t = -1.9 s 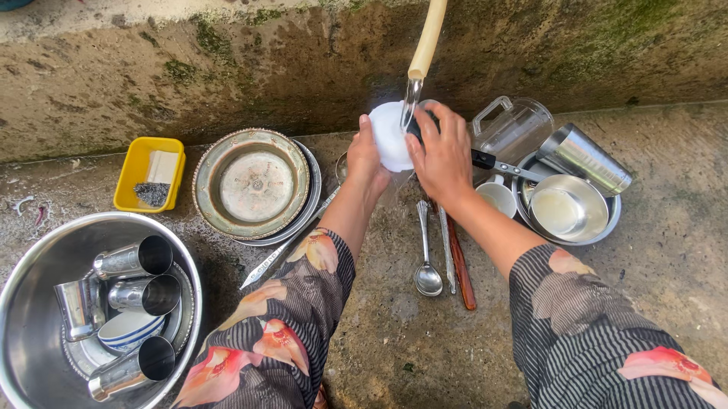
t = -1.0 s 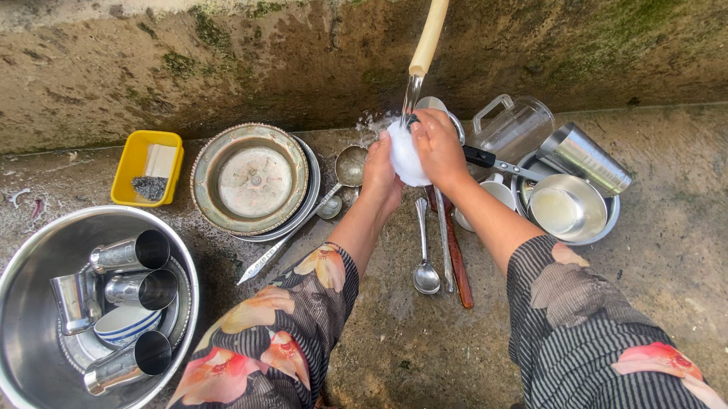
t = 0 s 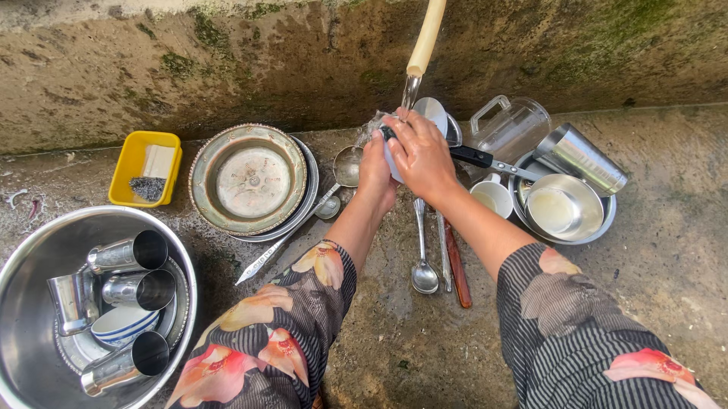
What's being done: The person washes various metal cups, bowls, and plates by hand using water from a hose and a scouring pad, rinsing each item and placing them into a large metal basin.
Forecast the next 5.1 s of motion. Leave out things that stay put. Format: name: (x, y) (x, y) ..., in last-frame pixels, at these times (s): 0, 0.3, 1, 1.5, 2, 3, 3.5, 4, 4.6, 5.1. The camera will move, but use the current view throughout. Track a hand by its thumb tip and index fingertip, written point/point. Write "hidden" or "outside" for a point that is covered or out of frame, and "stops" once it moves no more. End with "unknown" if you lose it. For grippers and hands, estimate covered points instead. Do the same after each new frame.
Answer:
small white bowl: (394, 153) (383, 128) (408, 144) (387, 143) (390, 142) (391, 143) hidden hidden (396, 136) (397, 142)
dark green scouring pad: (388, 133) (399, 130) (428, 103) (390, 138) (400, 147) (390, 127) (380, 131) (391, 121) (383, 148) (389, 160)
left hand: (374, 133)/(391, 134) (349, 121)/(376, 112) (376, 131)/(384, 138) (368, 126)/(388, 114) (353, 128)/(375, 114) (375, 119)/(400, 116) (367, 122)/(389, 111) (385, 126)/(400, 116) (358, 125)/(375, 109) (365, 124)/(375, 108)
right hand: (393, 140)/(390, 117) (397, 145)/(400, 117) (408, 106)/(416, 110) (391, 143)/(398, 121) (396, 178)/(393, 158) (406, 129)/(395, 111) (385, 139)/(379, 118) (397, 133)/(392, 109) (389, 165)/(390, 139) (384, 170)/(395, 153)

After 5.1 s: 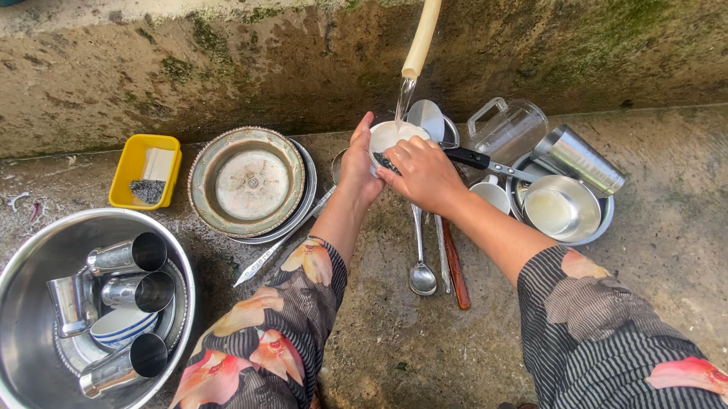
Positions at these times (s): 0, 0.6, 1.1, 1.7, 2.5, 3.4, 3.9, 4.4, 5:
small white bowl: (395, 144) (388, 148) (399, 154) (410, 149) hidden (401, 148) (389, 157) (392, 140) (395, 143)
dark green scouring pad: (386, 162) (379, 122) (388, 125) hidden hidden (401, 138) (383, 150) (407, 148) (420, 115)
left hand: (363, 127)/(373, 111) (363, 112)/(373, 115) (369, 113)/(379, 121) (404, 116)/(389, 112) (383, 108)/(400, 99) (371, 118)/(401, 114) (366, 136)/(392, 134) (372, 122)/(394, 118) (362, 129)/(377, 129)
right hand: (381, 172)/(392, 155) (390, 126)/(378, 118) (397, 129)/(388, 116) (409, 124)/(401, 127) (393, 127)/(391, 131) (401, 129)/(405, 122) (393, 180)/(386, 141) (391, 148)/(404, 145) (415, 126)/(416, 114)

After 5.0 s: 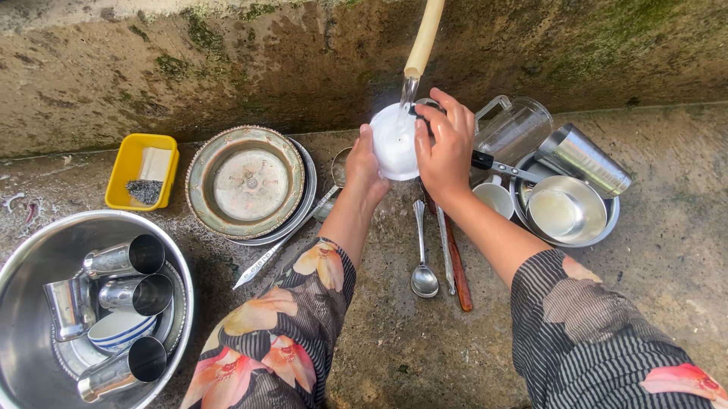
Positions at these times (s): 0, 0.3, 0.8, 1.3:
small white bowl: (397, 141) (392, 146) (384, 133) (399, 145)
dark green scouring pad: (423, 112) (409, 152) (390, 125) (409, 129)
left hand: (364, 127)/(379, 126) (363, 134)/(379, 134) (356, 125)/(379, 114) (372, 136)/(393, 124)
right hand: (417, 124)/(419, 112) (400, 153)/(399, 138) (394, 145)/(392, 126) (410, 142)/(407, 123)

